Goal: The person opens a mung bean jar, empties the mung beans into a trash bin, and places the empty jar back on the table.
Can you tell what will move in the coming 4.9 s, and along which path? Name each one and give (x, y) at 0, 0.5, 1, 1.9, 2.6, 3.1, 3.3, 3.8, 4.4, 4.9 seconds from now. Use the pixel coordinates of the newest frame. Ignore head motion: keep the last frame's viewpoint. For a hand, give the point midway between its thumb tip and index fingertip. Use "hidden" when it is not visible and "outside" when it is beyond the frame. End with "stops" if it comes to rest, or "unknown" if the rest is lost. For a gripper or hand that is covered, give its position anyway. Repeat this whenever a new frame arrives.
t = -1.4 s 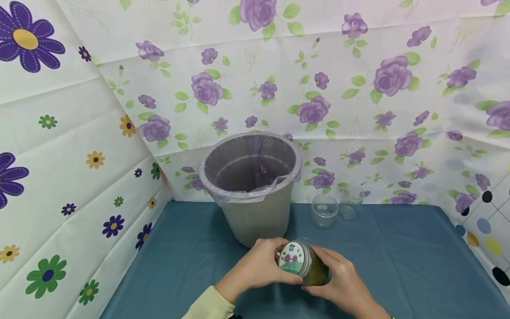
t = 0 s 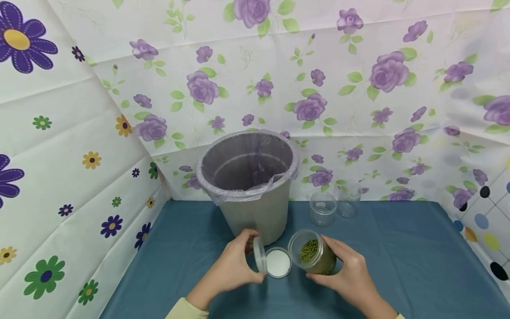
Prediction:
clear plastic mung bean jar: (313, 253) (326, 237) (334, 233) (335, 227) (345, 203) (359, 173) (356, 167) (353, 159) (345, 147) (326, 135)
jar lid with flower sticker and white liner: (260, 255) (242, 262) (241, 265) (241, 268) stops
left hand: (260, 250) (243, 256) (240, 259) (237, 270) (208, 229) (180, 167) (194, 157) (204, 162) (201, 171) (201, 170)
right hand: (310, 252) (323, 236) (329, 232) (330, 228) (340, 205) (349, 179) (347, 174) (345, 168) (337, 156) (319, 143)

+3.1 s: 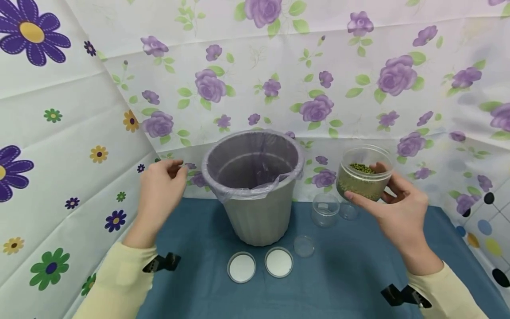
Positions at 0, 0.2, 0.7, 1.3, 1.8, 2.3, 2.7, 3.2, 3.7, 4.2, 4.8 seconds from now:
clear plastic mung bean jar: (365, 175) (363, 169) (360, 161) (352, 149) (333, 137) (321, 132) (311, 134) (305, 136) stops
left hand: (187, 163) (201, 155) (210, 160) (207, 168) stops
right hand: (355, 181) (354, 176) (352, 169) (344, 157) (326, 144) (317, 137) (311, 138) (307, 138) stops

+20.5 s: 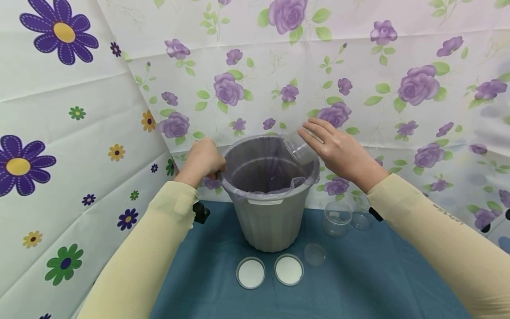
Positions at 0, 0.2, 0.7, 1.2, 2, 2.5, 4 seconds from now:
clear plastic mung bean jar: (302, 146) (303, 146) (306, 145) (311, 142) (350, 149) (377, 182) (370, 237)
right hand: (305, 139) (305, 142) (307, 145) (311, 145) (345, 155) (371, 185) (365, 237)

